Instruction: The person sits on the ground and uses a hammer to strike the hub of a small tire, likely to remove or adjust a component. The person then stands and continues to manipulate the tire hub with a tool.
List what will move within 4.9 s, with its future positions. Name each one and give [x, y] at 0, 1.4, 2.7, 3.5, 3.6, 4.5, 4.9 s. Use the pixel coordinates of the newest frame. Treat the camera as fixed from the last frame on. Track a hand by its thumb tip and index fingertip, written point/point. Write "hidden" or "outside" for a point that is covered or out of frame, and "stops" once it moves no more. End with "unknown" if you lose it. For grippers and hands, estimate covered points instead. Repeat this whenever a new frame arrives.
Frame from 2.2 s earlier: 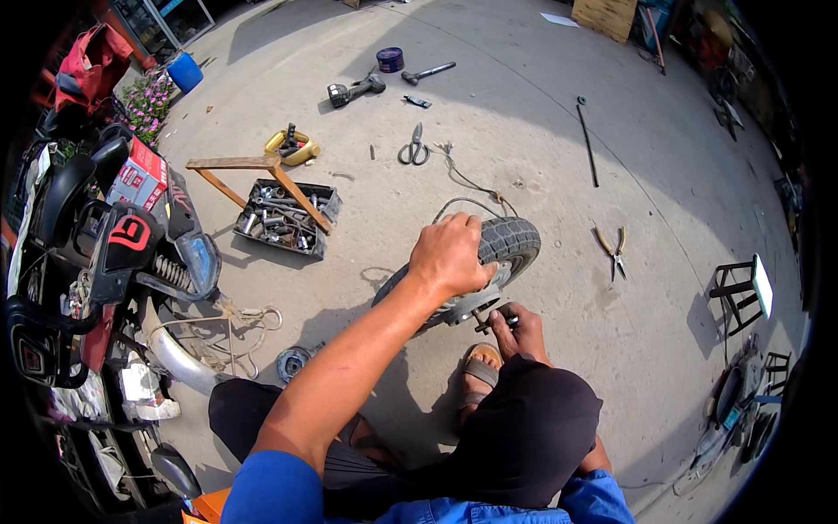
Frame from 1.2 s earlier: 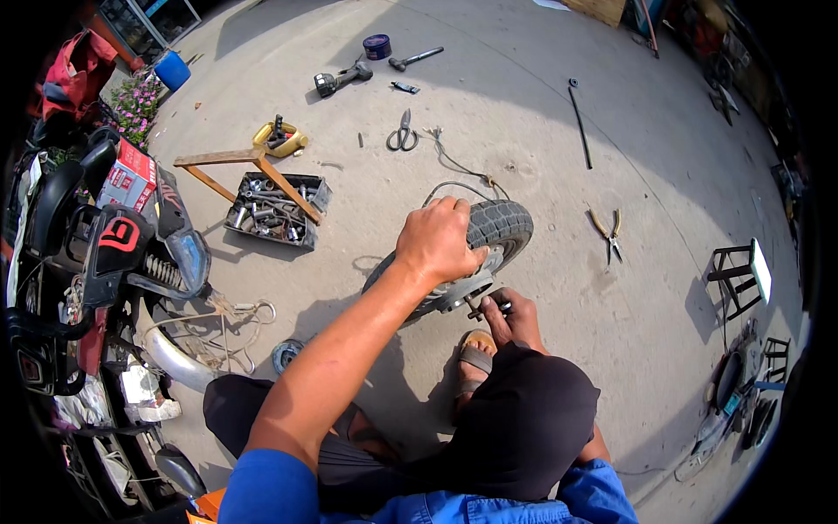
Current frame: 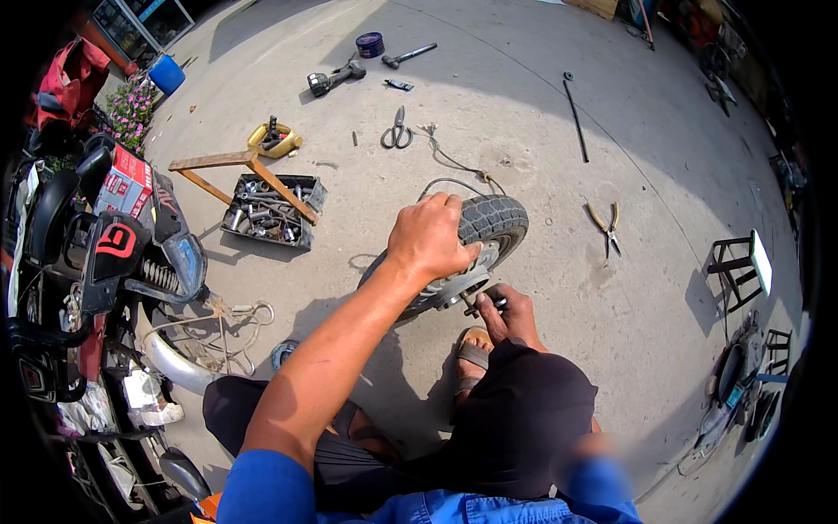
short metal punch tool: [486, 307] [493, 303] [489, 300] [484, 301] [484, 302] [496, 300] [514, 301]
right hand: [479, 297]/[483, 301] [497, 286]/[502, 297] [485, 276]/[481, 301] [474, 281]/[474, 302] [473, 282]/[473, 302] [494, 272]/[482, 298] [527, 269]/[514, 298]

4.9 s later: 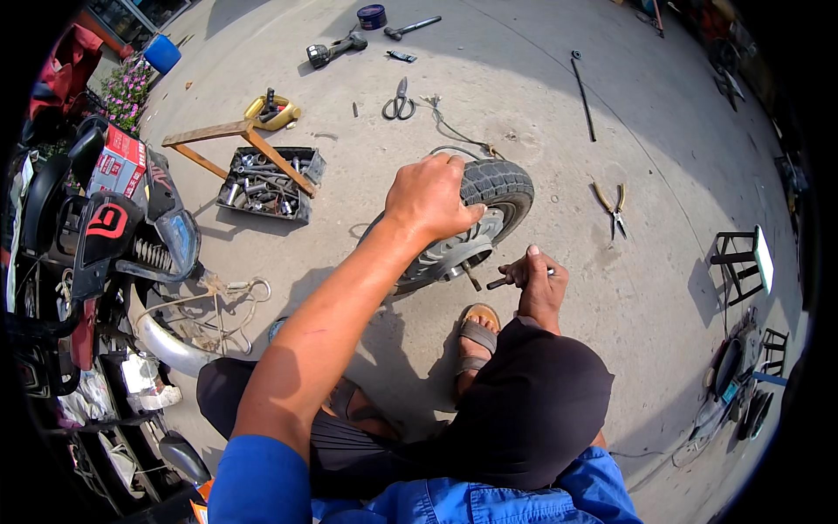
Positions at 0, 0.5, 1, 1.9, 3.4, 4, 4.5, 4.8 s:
small scooter wheel with hub motor: [456, 228] [451, 233] [443, 241] [420, 257] [373, 284] [376, 279] [380, 271] [379, 272]
short metal punch tool: [519, 278] [520, 283] [524, 290] [563, 303] hidden hidden hidden hidden
black motor cable with connectors: [488, 149] [488, 149] [488, 149] [488, 149] [489, 182] [493, 188] [488, 181] [488, 183]
left hand: [477, 208]/[457, 175] [460, 217]/[443, 171] [445, 231]/[427, 182] [378, 275]/[361, 220] [350, 291]/[340, 289] [359, 312]/[351, 305] [379, 314]/[367, 307] [383, 321]/[370, 313]
right hand: [533, 245]/[519, 275] [534, 249]/[519, 274] [536, 254]/[522, 279] [554, 293]/[550, 314] [461, 247]/[466, 244] [479, 275]/[487, 278] [467, 279]/[461, 274] [471, 287]/[465, 284]

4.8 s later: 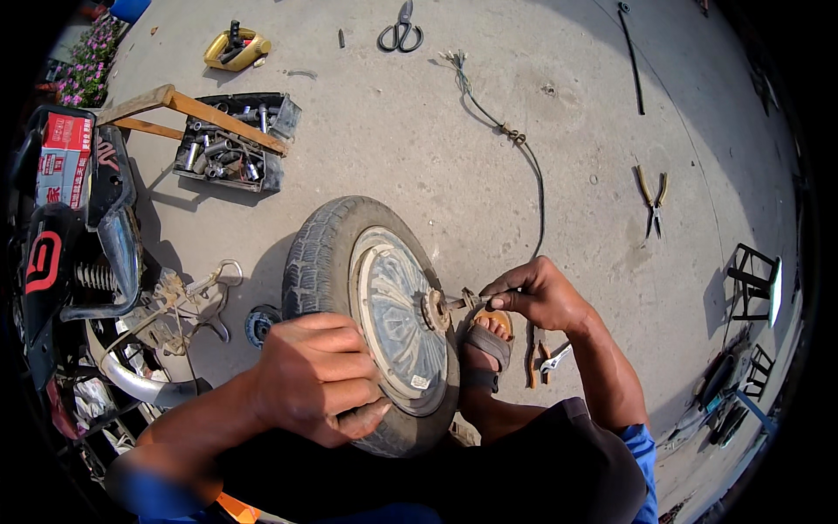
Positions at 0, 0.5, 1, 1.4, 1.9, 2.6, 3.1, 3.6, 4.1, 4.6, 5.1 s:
black motor cable with connectors: [538, 173] [547, 174] [549, 176] [548, 177] [544, 172] [547, 173] [546, 174] [550, 182] [551, 187] [562, 192] [566, 187]
left hand: [382, 399]/[364, 394] [380, 400]/[364, 395] [387, 402]/[371, 398] [380, 410]/[369, 403] [378, 412]/[355, 407] [372, 403]/[353, 398] [365, 400]/[353, 395] [356, 384]/[344, 382] [337, 329]/[330, 329] [325, 275]/[328, 273] [315, 263]/[323, 243]
right hand: [492, 304]/[485, 297] [494, 305]/[486, 303] [496, 306]/[492, 300] [498, 307]/[495, 301] [493, 312]/[491, 307] [493, 309]/[490, 305] [491, 308]/[491, 304] [486, 301]/[483, 296] [481, 275]/[480, 271] [475, 250]/[478, 250] [469, 250]/[468, 248]

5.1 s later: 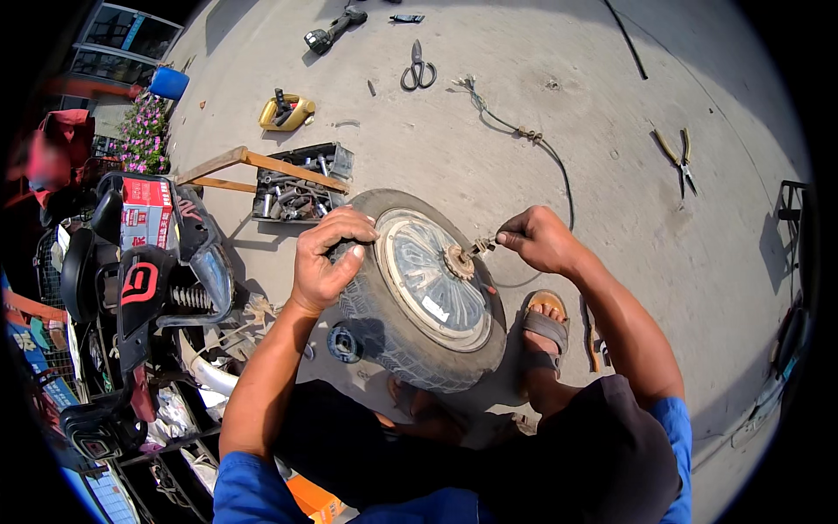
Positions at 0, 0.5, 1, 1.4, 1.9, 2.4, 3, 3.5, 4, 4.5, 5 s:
small scooter wheel with hub motor: [415, 288] [415, 291] [414, 301] [414, 308] [422, 307] [415, 308] [403, 332] [413, 338] [424, 326] [426, 309] [429, 300]
black motor cable with connectors: [559, 161] [557, 163] [557, 203] [557, 204] [561, 207] [557, 205] [551, 203] [556, 205] stops
left hand: [363, 251]/[370, 240] [395, 283]/[398, 231] [401, 345]/[386, 241] [397, 360]/[390, 255] [412, 350]/[403, 251] [393, 322]/[393, 248] [385, 344]/[393, 276] [407, 337]/[406, 267] [421, 288]/[416, 236] [402, 248]/[397, 216] [392, 230]/[388, 207]
right hand: [501, 238]/[502, 238] [528, 283]/[531, 282] [519, 365]/[528, 368] [513, 373]/[528, 377] [517, 367]/[531, 373] [508, 367]/[523, 371] [508, 381]/[524, 375] [517, 371]/[529, 366] [531, 351]/[535, 352] [541, 314]/[543, 312] [540, 304]/[542, 300]

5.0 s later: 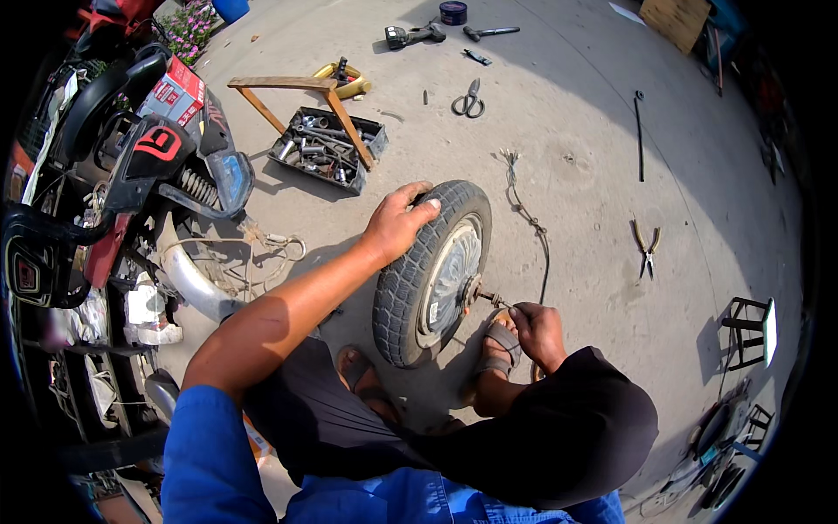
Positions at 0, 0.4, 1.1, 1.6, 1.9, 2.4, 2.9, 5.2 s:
small scooter wheel with hub motor: [433, 274] [432, 268] [438, 259] [445, 255] [444, 252] [448, 247] [454, 266] [387, 166]
left hand: [433, 203]/[428, 188] [434, 191]/[431, 180] [442, 171]/[447, 166] [457, 162]/[457, 158] [455, 157]/[455, 153] [460, 155]/[451, 151] [455, 221]/[445, 180] [385, 181]/[366, 162]
right hand: [514, 312]/[514, 312] [515, 303]/[518, 306] [524, 286]/[527, 286] [571, 320]/[578, 311] [546, 384]/[562, 383] [528, 393]/[544, 393] [516, 394]/[524, 401] [499, 104]/[505, 104]

